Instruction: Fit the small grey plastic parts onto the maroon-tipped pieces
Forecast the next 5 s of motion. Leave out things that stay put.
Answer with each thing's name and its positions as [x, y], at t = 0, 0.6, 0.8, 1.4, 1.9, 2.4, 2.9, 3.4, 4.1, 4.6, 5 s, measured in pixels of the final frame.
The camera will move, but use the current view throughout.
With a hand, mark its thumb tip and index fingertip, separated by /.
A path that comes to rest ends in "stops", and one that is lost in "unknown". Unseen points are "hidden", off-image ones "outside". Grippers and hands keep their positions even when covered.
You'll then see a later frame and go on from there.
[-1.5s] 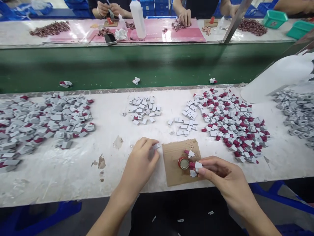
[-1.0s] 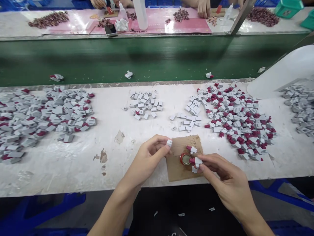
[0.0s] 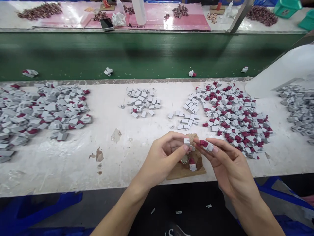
maroon-tipped grey piece: [207, 145] [198, 142] [196, 144] [154, 74] [111, 67] [34, 54] stops
maroon-tipped grey piece: [192, 73] [192, 73] [192, 73] [166, 71] [185, 73] [191, 150] [195, 161] [194, 158] [198, 156] [208, 132] [194, 132]
small grey plastic part: [187, 141] [191, 141] [191, 143] hidden hidden [31, 57] stops
small grey plastic part: hidden hidden hidden hidden hidden hidden hidden [158, 131] [163, 135] [195, 129] [188, 130]
left hand: [192, 145]/[193, 141] [197, 144]/[198, 142] [197, 146]/[199, 143] [153, 82]/[153, 79] [158, 76]/[159, 69] [188, 143]/[192, 153] [153, 119]/[155, 112] [157, 134]/[161, 130] [163, 138]/[164, 134] [199, 138]/[196, 132] [196, 141]/[196, 136]
right hand: [210, 146]/[207, 141] [204, 144]/[202, 139] [200, 146]/[197, 141] [166, 73]/[164, 65] [184, 75]/[184, 81] [196, 153]/[195, 147] [200, 161]/[195, 159] [198, 164]/[194, 162] [200, 158]/[197, 156] [210, 134]/[207, 133] [200, 139]/[199, 136]

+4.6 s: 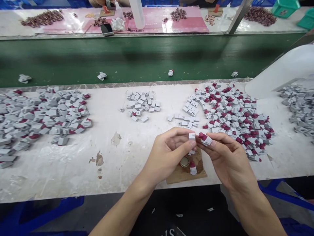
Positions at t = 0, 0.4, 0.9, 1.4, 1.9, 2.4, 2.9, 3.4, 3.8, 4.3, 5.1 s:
maroon-tipped grey piece: [205, 138] [192, 139] [144, 86] [147, 70] [30, 70] stops
maroon-tipped grey piece: [235, 74] [235, 74] [235, 74] [192, 59] [207, 91] [218, 112] [216, 141] [215, 151] [198, 166] [190, 164] [209, 140]
small grey plastic part: [192, 136] [189, 138] [143, 89] [96, 82] [27, 72] stops
small grey plastic part: hidden hidden hidden hidden hidden hidden [169, 117] [154, 137] [153, 143] [169, 146] [195, 135]
left hand: [198, 141]/[196, 135] [195, 144]/[195, 140] [149, 93]/[149, 91] [146, 77]/[145, 74] [145, 100]/[150, 98] [156, 104]/[158, 105] [163, 123]/[166, 121] [154, 139]/[156, 134] [154, 144]/[156, 141] [172, 148]/[172, 144] [204, 141]/[202, 138]
right hand: [209, 137]/[207, 136] [199, 142]/[198, 139] [165, 88]/[161, 82] [188, 68]/[189, 68] [203, 92]/[206, 95] [218, 114]/[216, 115] [204, 142]/[208, 138] [213, 152]/[211, 146] [203, 167]/[198, 166] [195, 166]/[189, 166] [214, 142]/[213, 138]

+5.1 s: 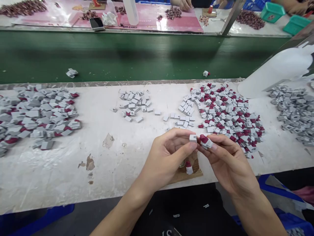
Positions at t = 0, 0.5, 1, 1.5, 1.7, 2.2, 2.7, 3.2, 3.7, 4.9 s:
maroon-tipped grey piece: [206, 141] [194, 144] [161, 85] [138, 63] [123, 61] stops
maroon-tipped grey piece: [206, 73] [206, 73] [206, 73] [180, 69] [184, 91] [206, 135] [195, 166] [187, 166] [187, 164] [187, 108]
small grey plastic part: [193, 138] [183, 140] [141, 89] [124, 68] [120, 62] stops
small grey plastic part: hidden hidden hidden hidden hidden [153, 102] [154, 146] [156, 147] [172, 141] [182, 107]
left hand: [200, 142]/[198, 138] [198, 147]/[200, 145] [166, 102]/[169, 101] [143, 77]/[142, 74] [145, 95]/[144, 94] [153, 105]/[154, 106] [157, 146]/[157, 146] [156, 149]/[159, 146] [176, 145]/[177, 140] [185, 112]/[186, 110]
right hand: [210, 142]/[209, 138] [201, 148]/[200, 144] [186, 99]/[183, 96] [181, 79]/[179, 77] [185, 104]/[189, 103] [203, 140]/[200, 131] [199, 166]/[195, 160] [193, 168]/[187, 167] [193, 165]/[189, 165] [191, 109]/[189, 106]

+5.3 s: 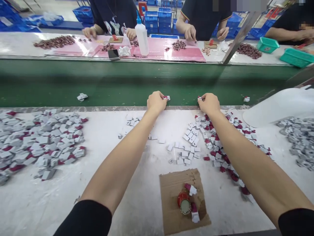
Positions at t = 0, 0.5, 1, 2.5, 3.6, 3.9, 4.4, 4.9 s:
maroon-tipped grey piece: [167, 98] [79, 105] stops
maroon-tipped grey piece: [200, 99] [189, 104] [182, 118] [203, 226] [200, 222] [216, 200] [210, 201] [178, 160]
small grey plastic part: [136, 130] [76, 107] stops
small grey plastic part: hidden hidden [165, 143] [162, 199] [179, 214] outside [204, 227] [173, 156]
left hand: [165, 99]/[165, 98] [153, 123]/[152, 122] [171, 133]/[172, 131] [156, 186]/[166, 182] [179, 188]/[180, 181] [204, 193]/[202, 183] [207, 191]/[206, 183] [176, 145]/[177, 144]
right hand: [197, 98]/[198, 99] [191, 108]/[189, 105] [180, 118]/[180, 114] [208, 224]/[204, 227] [205, 213]/[202, 216] [219, 192]/[219, 186] [214, 189]/[214, 184] [185, 138]/[182, 135]

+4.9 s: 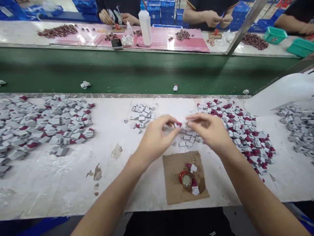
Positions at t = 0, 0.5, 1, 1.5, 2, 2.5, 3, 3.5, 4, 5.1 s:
maroon-tipped grey piece: [181, 125] [155, 88] [25, 90] stops
maroon-tipped grey piece: [175, 88] [167, 86] [200, 147] [205, 195] [199, 193] [211, 182] [211, 160] [202, 164] [191, 188] [202, 164]
small grey plastic part: [176, 125] [119, 112] [21, 92] stops
small grey plastic part: hidden hidden hidden [166, 132] [158, 151] [182, 153] [200, 155] [188, 152] [176, 155] [193, 162]
left hand: [177, 126]/[179, 125] [154, 92]/[155, 89] [151, 107]/[155, 110] [162, 130]/[165, 127] [157, 151]/[161, 148] [184, 153]/[181, 147] [205, 155]/[201, 149] [194, 151]/[190, 146] [184, 153]/[179, 148] [202, 160]/[200, 155]
right hand: [186, 121]/[183, 118] [165, 91]/[165, 88] [205, 150]/[199, 148] [205, 190]/[199, 191] [202, 188]/[195, 190] [209, 175]/[208, 175] [215, 154]/[214, 150] [209, 159]/[208, 158] [199, 185]/[196, 186] [210, 158]/[209, 155]

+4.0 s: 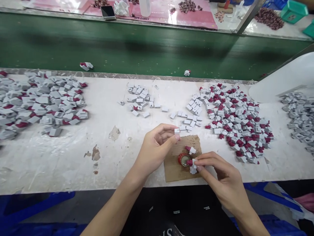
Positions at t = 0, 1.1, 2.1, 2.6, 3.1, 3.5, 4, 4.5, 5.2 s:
maroon-tipped grey piece: [192, 163] [205, 139] [134, 51] [126, 50] stops
maroon-tipped grey piece: [187, 73] [187, 73] [151, 65] [205, 134] [205, 162] [206, 162] [195, 165] [194, 165] [220, 145]
small grey plastic part: [177, 131] [196, 136] [141, 73] [123, 52] stops
small grey plastic part: hidden hidden hidden hidden [154, 94] [166, 123] [159, 131] [153, 138] [196, 139]
left hand: [184, 134]/[178, 130] [202, 140]/[201, 136] [140, 67]/[139, 64] [142, 85]/[143, 83] [156, 93]/[156, 94] [168, 126]/[167, 123] [153, 138]/[157, 139] [155, 141]/[158, 138] [207, 149]/[197, 138]
right hand: [197, 164]/[194, 166] [210, 139]/[210, 136] [144, 66]/[147, 64] [207, 136]/[203, 135] [208, 156]/[197, 153] [207, 161]/[203, 159] [199, 167]/[195, 167] [198, 167]/[195, 169] [222, 145]/[222, 147]

